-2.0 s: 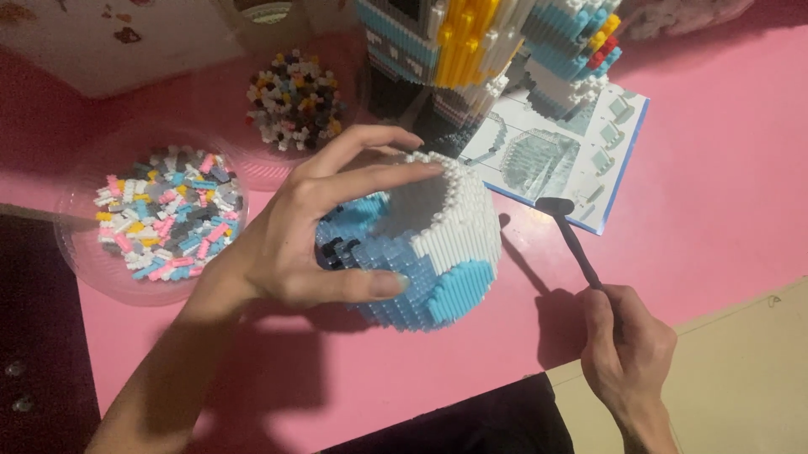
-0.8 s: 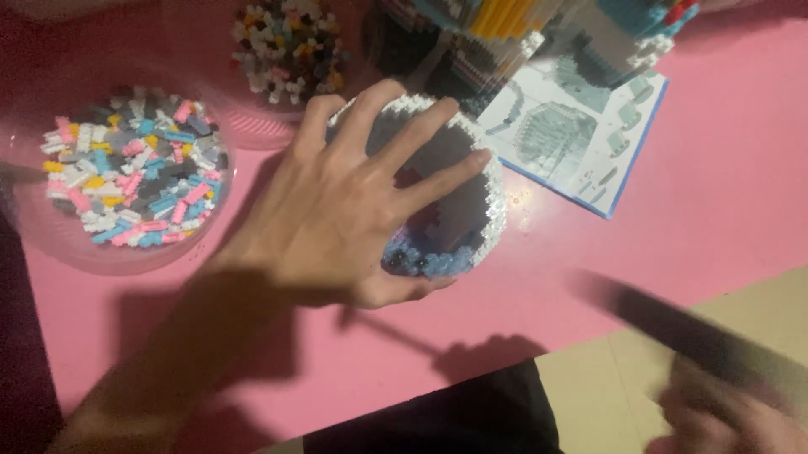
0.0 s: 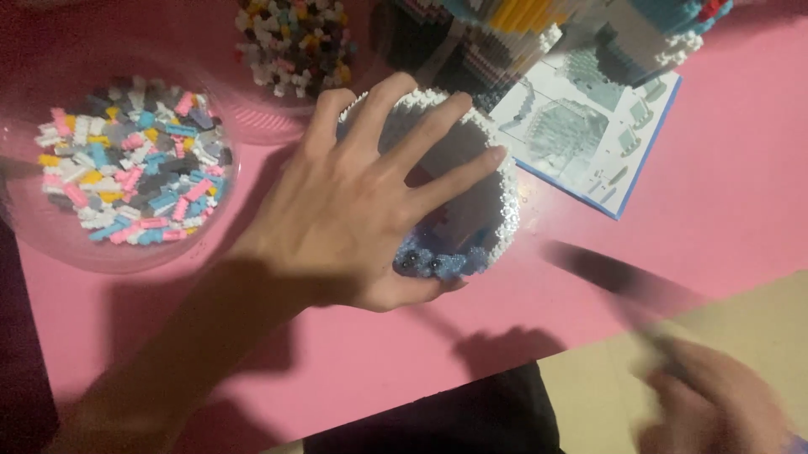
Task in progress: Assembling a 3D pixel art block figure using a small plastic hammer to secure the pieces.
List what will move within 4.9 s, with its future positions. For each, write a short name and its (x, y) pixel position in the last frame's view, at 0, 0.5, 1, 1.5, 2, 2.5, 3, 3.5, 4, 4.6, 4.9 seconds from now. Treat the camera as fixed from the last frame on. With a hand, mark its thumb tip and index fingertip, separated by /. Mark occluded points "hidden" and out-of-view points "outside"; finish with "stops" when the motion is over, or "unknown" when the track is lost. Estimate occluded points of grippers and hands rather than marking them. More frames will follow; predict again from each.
blue and white hollow block head: (436, 187) (446, 175) (436, 217) (467, 276) (490, 328) (519, 300) (536, 282) (543, 284) (476, 187) (441, 168) (463, 175)
small black plastic hammer: (644, 322) (757, 336) (647, 272) (645, 233) (724, 183) (661, 188) (593, 166) (593, 155) (698, 204) (632, 321) (567, 336)
left hand: (462, 286)/(500, 144) (444, 300)/(504, 139) (418, 327)/(480, 123) (390, 353)/(497, 166) (436, 398)/(531, 209) outside/(546, 188) (589, 406)/(582, 241) (565, 370)/(594, 228) (539, 254)/(541, 155) (458, 227)/(504, 234) (478, 221)/(466, 82)
right hand: (626, 347)/(619, 337) (687, 376)/(657, 383) (670, 335)/(629, 352) (660, 303)/(612, 322) (673, 273)/(599, 306) (667, 302)/(574, 259) (553, 197)/(515, 177) (643, 217)/(567, 175) (674, 240)/(608, 255) (628, 363)/(593, 367) (590, 370)/(572, 377)

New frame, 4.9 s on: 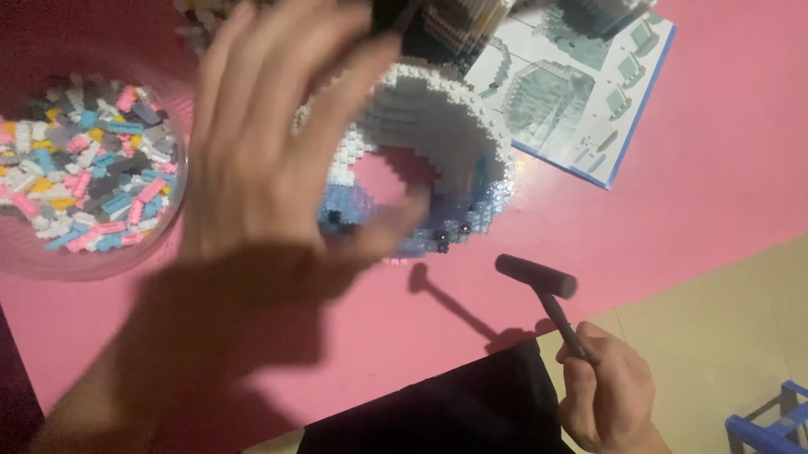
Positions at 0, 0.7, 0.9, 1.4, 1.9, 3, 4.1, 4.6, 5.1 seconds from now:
blue and white hollow block head: (410, 161) (422, 165) (422, 167) (417, 164) (417, 172) (412, 167) (420, 144) (408, 152) (429, 150)
small black plastic hammer: (558, 318) (567, 316) (585, 337) (555, 309) (524, 318) (616, 254) (565, 264) (568, 273) (549, 293)
left hand: (424, 212)/(408, 56) (414, 143)/(406, 55) (410, 145)/(403, 60) (407, 142)/(404, 69) (402, 142)/(397, 74) (402, 285)/(395, 58) (424, 251)/(384, 48) (410, 161)/(344, 156) (450, 259)/(391, 59)
right hand: (582, 353)/(565, 360) (570, 345)/(561, 340) (577, 346)/(577, 352) (560, 343)/(559, 352) (563, 363)/(544, 365) (624, 312)/(591, 313) (587, 323)/(554, 325) (591, 338)/(554, 336) (585, 341)/(561, 327)

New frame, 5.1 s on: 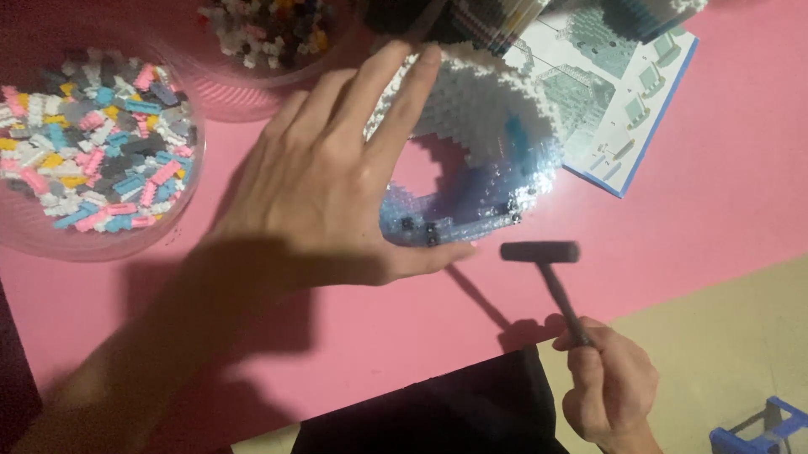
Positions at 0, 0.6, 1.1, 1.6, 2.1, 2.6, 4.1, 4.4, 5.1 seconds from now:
blue and white hollow block head: (462, 145) (487, 151) (484, 136) (483, 137) (481, 136) (452, 211) (459, 244) (461, 251) (480, 232)
small black plastic hammer: (559, 296) (540, 309) (548, 320) (535, 316) (650, 281) (629, 215) hidden hidden hidden
left hand: (474, 256)/(431, 49) (517, 176)/(518, 58) (547, 223)/(518, 55) (542, 217)/(513, 55) (517, 262)/(517, 55) (484, 164)/(508, 95) (518, 186)/(527, 218) (525, 200)/(518, 219) (493, 353)/(437, 161)
right hand: (594, 346)/(571, 331) (574, 357)/(558, 338) (598, 362)/(572, 352) (588, 355)/(559, 348) (675, 348)/(626, 345) (656, 276)/(626, 284) (492, 280)/(501, 249) (495, 291)/(505, 256) (523, 263)/(556, 151)

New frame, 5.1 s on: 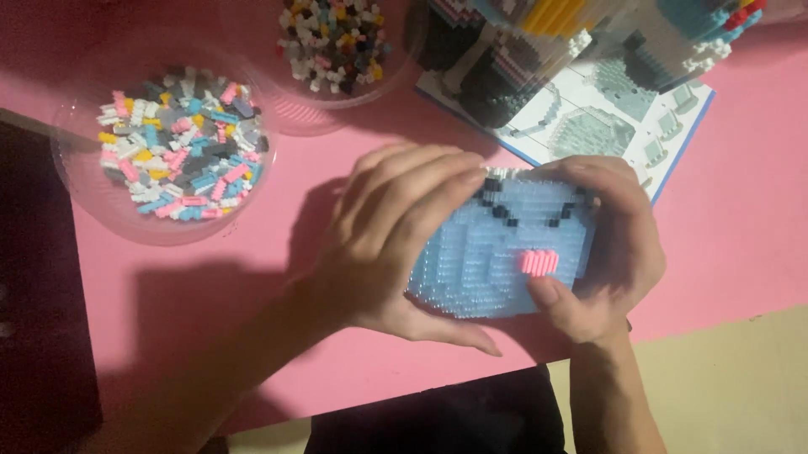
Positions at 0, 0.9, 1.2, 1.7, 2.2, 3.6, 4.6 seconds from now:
blue and white hollow block head: (499, 242) (508, 229) (500, 226) (498, 233) (508, 184) (503, 218) (507, 213)
small black plastic hammer: hidden hidden hidden hidden (589, 264) (567, 370) (566, 369)
left hand: (504, 354)/(467, 177) (525, 331)/(492, 158) (493, 289)/(491, 163) (492, 314)/(469, 173) (477, 255)/(484, 244) (489, 257)/(497, 151) (498, 255)/(493, 143)
right hand: (535, 272)/(569, 177) (555, 258)/(566, 170) (558, 254)/(561, 162) (538, 288)/(566, 194) (610, 259)/(648, 245) (600, 411)/(591, 403) (619, 419)/(597, 411)

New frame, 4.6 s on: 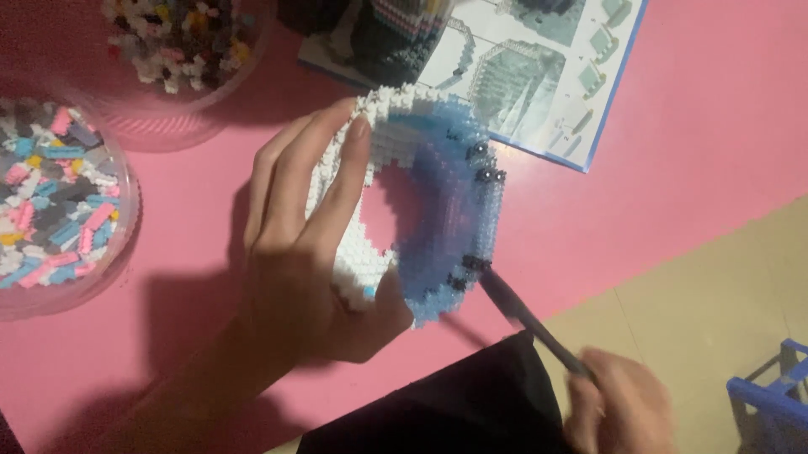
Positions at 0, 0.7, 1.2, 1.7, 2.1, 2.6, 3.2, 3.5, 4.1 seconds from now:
blue and white hollow block head: (407, 206) (408, 204) (412, 195) (405, 202) (407, 204) (393, 196) (395, 247) (382, 276) (375, 284)
small black plastic hammer: (540, 330) (593, 375) (665, 427) (549, 343) (570, 363) (599, 390) (646, 224) (610, 231) (466, 116)
left hand: (406, 258)/(370, 122) (404, 258)/(365, 126) (408, 260)/(370, 127) (461, 316)/(413, 194) (460, 295)/(407, 204) (456, 342)/(398, 247) (302, 242)/(256, 301) (274, 232)/(247, 289) (303, 193)/(249, 281)
right hand: (597, 374)/(575, 368) (587, 407)/(586, 381) (576, 406)/(582, 382) (591, 393)/(563, 403) (565, 419)/(574, 421) (583, 402)/(585, 430) (627, 273)/(587, 306) (606, 274)/(572, 305) (531, 210)/(577, 195)

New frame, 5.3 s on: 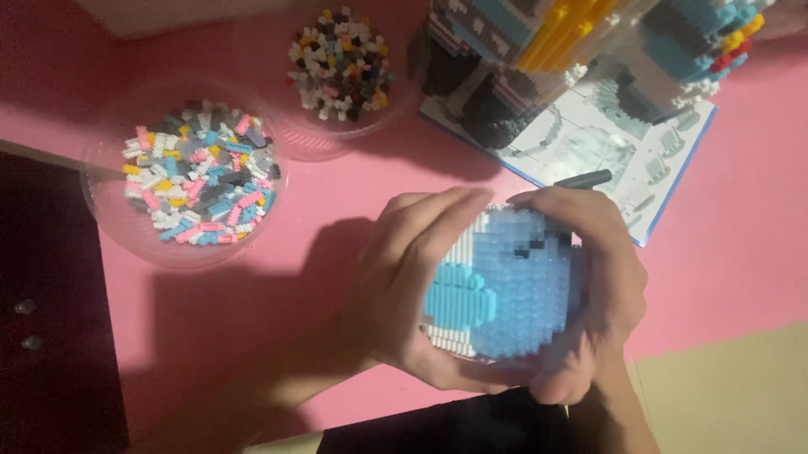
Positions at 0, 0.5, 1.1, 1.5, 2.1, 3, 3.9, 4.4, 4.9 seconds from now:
blue and white hollow block head: (499, 284) (506, 281) (526, 256) (525, 250) (503, 248) (515, 239) (505, 244) (513, 240) (474, 195)
left hand: (519, 387)/(476, 209) (540, 361)/(516, 215) (501, 315)/(495, 174) (500, 313)/(506, 178) (520, 355)/(489, 185) (550, 335)/(503, 194) (558, 330)/(511, 181) (486, 250)/(525, 179) (495, 212)/(521, 188)
right hand: (558, 396)/(546, 210) (569, 344)/(559, 221) (607, 331)/(595, 191) (524, 317)/(538, 245) (527, 328)/(562, 204) (513, 322)/(536, 201) (501, 312)/(536, 190) (535, 282)/(558, 188) (514, 269)/(538, 198)

